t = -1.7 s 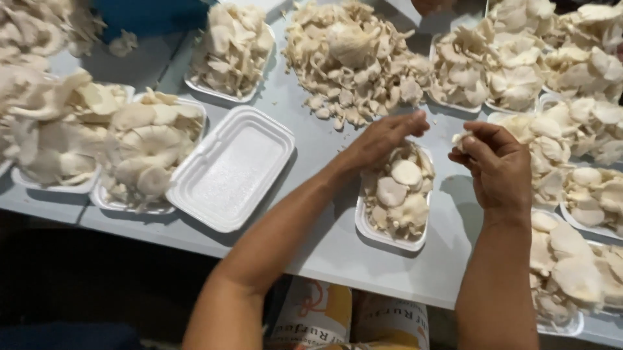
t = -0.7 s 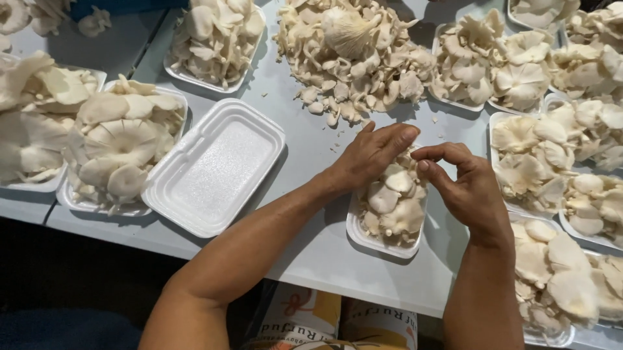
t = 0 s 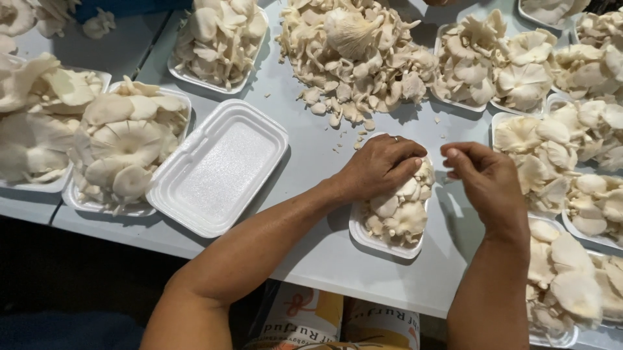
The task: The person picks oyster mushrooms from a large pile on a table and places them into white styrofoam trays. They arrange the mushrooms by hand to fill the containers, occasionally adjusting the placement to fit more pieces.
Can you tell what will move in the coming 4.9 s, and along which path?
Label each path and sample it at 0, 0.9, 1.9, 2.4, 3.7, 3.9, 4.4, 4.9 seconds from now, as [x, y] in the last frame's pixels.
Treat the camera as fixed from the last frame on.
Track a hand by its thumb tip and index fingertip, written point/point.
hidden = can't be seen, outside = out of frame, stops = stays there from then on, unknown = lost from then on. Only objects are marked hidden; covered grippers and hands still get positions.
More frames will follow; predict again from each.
small oyster mushroom piece: [422, 167] [414, 151] [428, 150] [437, 147] [419, 195] [418, 194] hidden hidden
left hand: [421, 158]/[430, 154] [421, 153]/[421, 142] [417, 135]/[422, 136] [422, 136]/[421, 140] [417, 134]/[402, 157] [421, 141]/[397, 162] [421, 146]/[425, 148] [413, 161]/[419, 161]
right hand: [450, 151]/[443, 149] [424, 159]/[418, 161] [450, 145]/[445, 137] [446, 150]/[450, 140] [416, 199]/[427, 204] [417, 196]/[442, 207] [427, 199]/[423, 171] [431, 196]/[418, 176]

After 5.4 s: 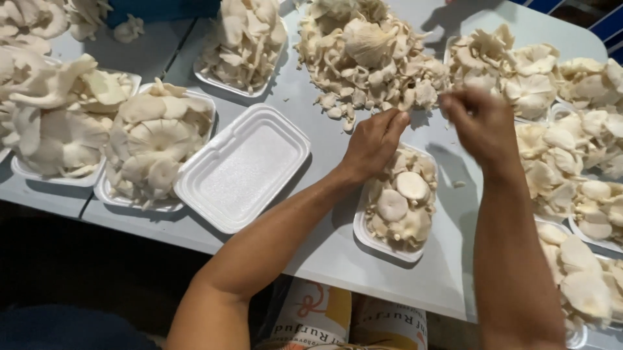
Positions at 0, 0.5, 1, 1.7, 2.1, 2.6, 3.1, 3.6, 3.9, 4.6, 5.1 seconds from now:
small stemmed oyster mushroom: hidden hidden [461, 96] [430, 192] [445, 194] [444, 207] [463, 198] [443, 150] [444, 166] [436, 171] [435, 174]
left hand: [405, 115]/[400, 135] [395, 109]/[405, 127] [401, 112]/[410, 129] [419, 114]/[419, 131] [417, 112]/[417, 131] [409, 112]/[413, 134] [415, 116]/[416, 134] [432, 153]/[440, 142] [441, 157]/[445, 154] [436, 149]/[435, 154] [407, 189]/[403, 180]
right hand: [442, 100]/[440, 99] [424, 39]/[422, 35] [472, 116]/[470, 118] [429, 216]/[430, 211] [446, 204]/[460, 195] [453, 221]/[463, 210] [478, 203]/[484, 198] [448, 163]/[461, 160] [445, 172]/[470, 142] [441, 170]/[442, 151] [438, 174]/[439, 159]

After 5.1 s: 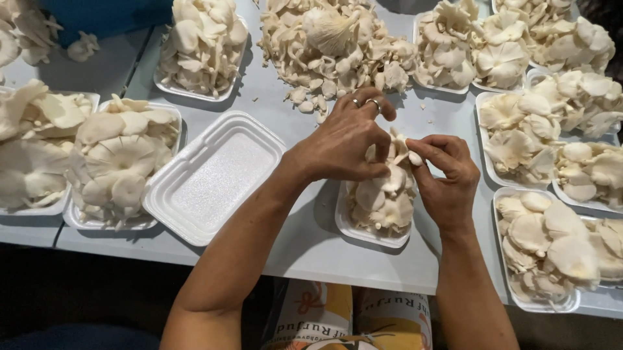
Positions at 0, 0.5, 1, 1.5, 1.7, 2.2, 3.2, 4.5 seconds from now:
white foam tray of small mushrooms: [377, 192] [377, 192] [377, 192] [377, 192] [377, 192] [377, 192] [377, 192] [392, 184]
small stemmed oyster mushroom: [409, 155] [399, 166] hidden hidden hidden hidden hidden hidden
left hand: [383, 173]/[377, 164] [383, 171]/[398, 147] [386, 172]/[407, 147] [413, 153]/[409, 141] [410, 153]/[407, 144] [406, 159]/[403, 146] [403, 161]/[397, 138] [353, 148]/[359, 152]
right hand: [413, 154]/[410, 139] [417, 175]/[398, 158] [456, 145]/[431, 131] [416, 155]/[413, 125] [472, 156]/[445, 124] [415, 183]/[417, 141] [455, 111]/[445, 102] [426, 144]/[418, 139]

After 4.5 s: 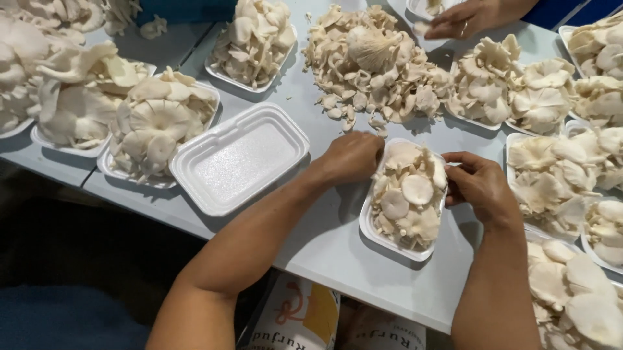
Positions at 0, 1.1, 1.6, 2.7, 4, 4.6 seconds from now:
white foam tray of small mushrooms: [405, 199] [401, 191] [398, 187] [404, 192] stops
large flat oyster mushroom: hidden hidden hidden [387, 66] [349, 99] [349, 99]
round white oyster mushroom: hidden hidden hidden [423, 88] [463, 115] [415, 139]
left hand: [372, 159]/[377, 164] [380, 85]/[377, 105] [393, 94]/[394, 93] [375, 60]/[381, 65] [410, 96]/[426, 113] [407, 92]/[429, 107]
right hand: [447, 168]/[439, 162] [445, 165]/[438, 164] [440, 161]/[432, 159] [470, 138]/[466, 135] [481, 111]/[497, 88] [425, 135]/[428, 130]

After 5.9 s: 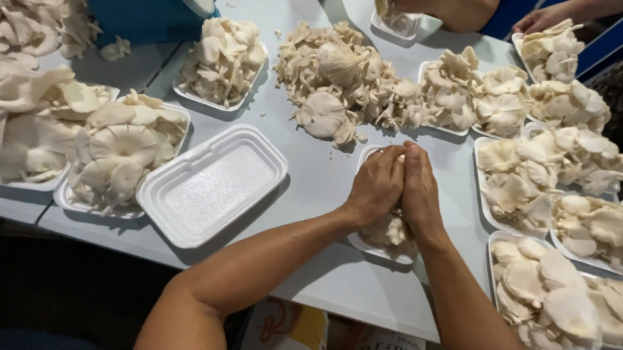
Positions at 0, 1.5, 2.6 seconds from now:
left hand: [401, 159]/[412, 151] [399, 141]/[400, 133] [386, 138]/[399, 127]
right hand: [414, 145]/[403, 141] [442, 145]/[407, 138] [436, 168]/[429, 143]

